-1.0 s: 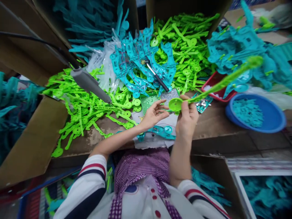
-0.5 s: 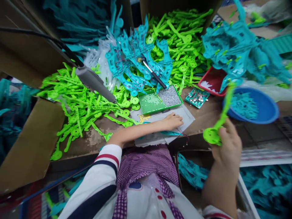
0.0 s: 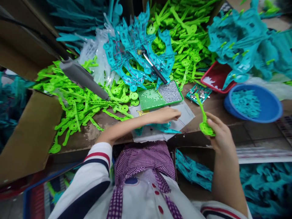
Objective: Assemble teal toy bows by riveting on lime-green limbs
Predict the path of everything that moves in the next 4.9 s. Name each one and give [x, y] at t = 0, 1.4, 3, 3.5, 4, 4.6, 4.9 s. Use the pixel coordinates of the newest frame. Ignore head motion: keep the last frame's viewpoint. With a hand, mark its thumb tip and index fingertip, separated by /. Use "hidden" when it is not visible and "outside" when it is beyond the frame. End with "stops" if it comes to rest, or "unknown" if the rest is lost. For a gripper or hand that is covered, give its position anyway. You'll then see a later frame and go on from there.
lime-green bow limb: [203, 114] [177, 117] [167, 123] stops
thin purple wire: [181, 121] [164, 110] [144, 125] [128, 126] [123, 130] [117, 136] [123, 130]
left hand: [177, 119]/[176, 121] [152, 109]/[149, 109] [108, 146]/[112, 143] [94, 127]/[97, 128] [86, 129]/[87, 129] [93, 136]/[96, 134] [94, 138]/[98, 136]
right hand: [202, 117]/[201, 112] [169, 122]/[170, 122] unknown

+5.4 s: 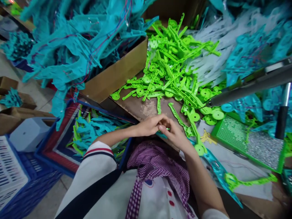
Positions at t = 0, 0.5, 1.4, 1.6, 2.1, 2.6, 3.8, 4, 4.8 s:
thin purple wire: [224, 161] [222, 157] [166, 122] [166, 123] stops
left hand: [164, 127]/[168, 124] [168, 121]/[170, 115] [157, 113]/[158, 101] [157, 113]/[158, 101] [156, 111]/[160, 103] [156, 109]/[161, 106] stops
right hand: [159, 126]/[159, 119] [168, 125]/[170, 128] [159, 108]/[160, 111] [158, 107]/[159, 111] [159, 107]/[159, 110] [158, 107]/[159, 112] [158, 108]/[159, 110] [158, 108]/[159, 110] [160, 110]/[161, 112]

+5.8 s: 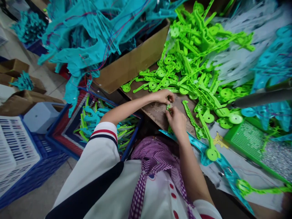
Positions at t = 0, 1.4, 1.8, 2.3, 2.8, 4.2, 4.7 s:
right hand: [168, 111]/[168, 111] [171, 117]/[171, 118] [173, 117]/[173, 117] [171, 117]/[172, 119] [169, 117]/[174, 120] [172, 122]/[166, 111] [172, 120]/[170, 114]

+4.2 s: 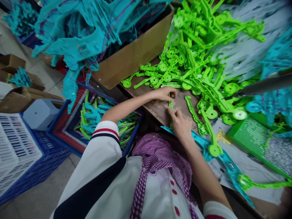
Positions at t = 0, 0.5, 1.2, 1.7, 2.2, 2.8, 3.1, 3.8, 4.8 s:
thin purple wire: hidden hidden [174, 115] [174, 118] [174, 120] [175, 120] [177, 124] [183, 130] [189, 132]
left hand: [171, 100]/[175, 99] [171, 101]/[175, 98] [173, 114]/[176, 110] [173, 115]/[175, 113] [173, 117]/[174, 113] [172, 117]/[173, 113] [172, 117]/[173, 113] [177, 131]/[186, 130] [177, 130]/[185, 132]
right hand: [174, 118]/[168, 108] [174, 116]/[172, 110] [176, 115]/[176, 111] [175, 119]/[173, 119] [179, 123]/[177, 123] [184, 133]/[179, 126] [188, 137]/[182, 130] [189, 136]/[185, 130] [206, 139]/[204, 142]

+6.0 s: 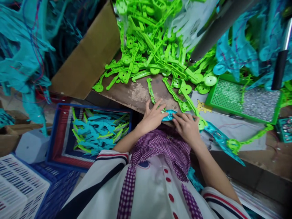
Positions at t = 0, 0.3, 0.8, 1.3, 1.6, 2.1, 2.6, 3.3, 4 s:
thin purple wire: [169, 114] [168, 114] [165, 112] [161, 110] [161, 110] [161, 110] [161, 110] [161, 110] hidden
translucent white limb cover: hidden hidden hidden hidden hidden hidden [182, 32] [180, 28] [170, 110]
left hand: [160, 116]/[168, 116] [159, 117]/[169, 115] [146, 73]/[146, 71] [144, 93]/[144, 92] [146, 94]/[144, 97] [148, 96]/[144, 97] [146, 95]/[144, 93] [143, 94]/[144, 93] [163, 114]/[168, 106]
right hand: [173, 119]/[171, 114] [174, 122]/[172, 114] [159, 117]/[156, 109] [162, 115]/[159, 109] [187, 108]/[187, 103] [223, 69]/[232, 61] [181, 42]/[185, 36] [191, 37]/[192, 25] [182, 133]/[183, 126]

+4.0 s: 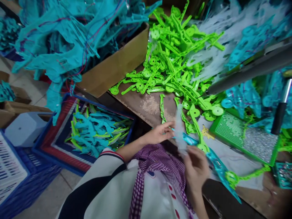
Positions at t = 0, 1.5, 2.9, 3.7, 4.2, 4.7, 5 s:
translucent white limb cover: [179, 130] [147, 105] [160, 111] [160, 116] [159, 116] [162, 114] [162, 114]
left hand: [175, 132]/[178, 124] [151, 105]/[148, 96] [161, 115]/[159, 99] [161, 113]/[164, 106] [160, 107]/[163, 105] [167, 102]/[170, 99] [199, 80]/[201, 78]
right hand: [186, 154]/[190, 148] [161, 108]/[162, 104] [162, 108]/[161, 106] [162, 108]/[160, 105] [184, 108]/[182, 103] [203, 133]/[200, 132] [185, 136]/[181, 135]

